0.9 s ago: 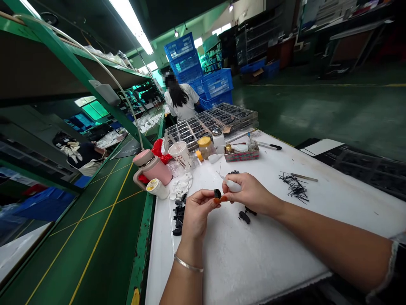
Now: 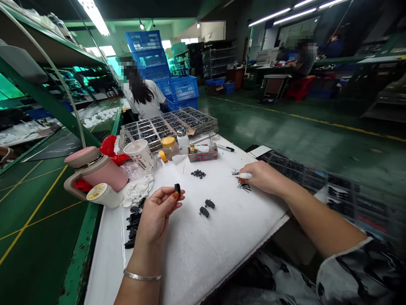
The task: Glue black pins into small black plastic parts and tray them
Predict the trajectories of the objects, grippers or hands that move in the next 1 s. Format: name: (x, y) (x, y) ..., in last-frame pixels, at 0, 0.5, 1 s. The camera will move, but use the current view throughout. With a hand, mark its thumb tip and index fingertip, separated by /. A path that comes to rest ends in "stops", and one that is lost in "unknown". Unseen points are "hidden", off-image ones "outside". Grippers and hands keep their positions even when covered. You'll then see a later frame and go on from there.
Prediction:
small white glue bottle: (245, 175) (242, 180) (197, 177)
right hand: (244, 179)/(240, 182) (242, 183)/(239, 185) (188, 189)/(188, 188)

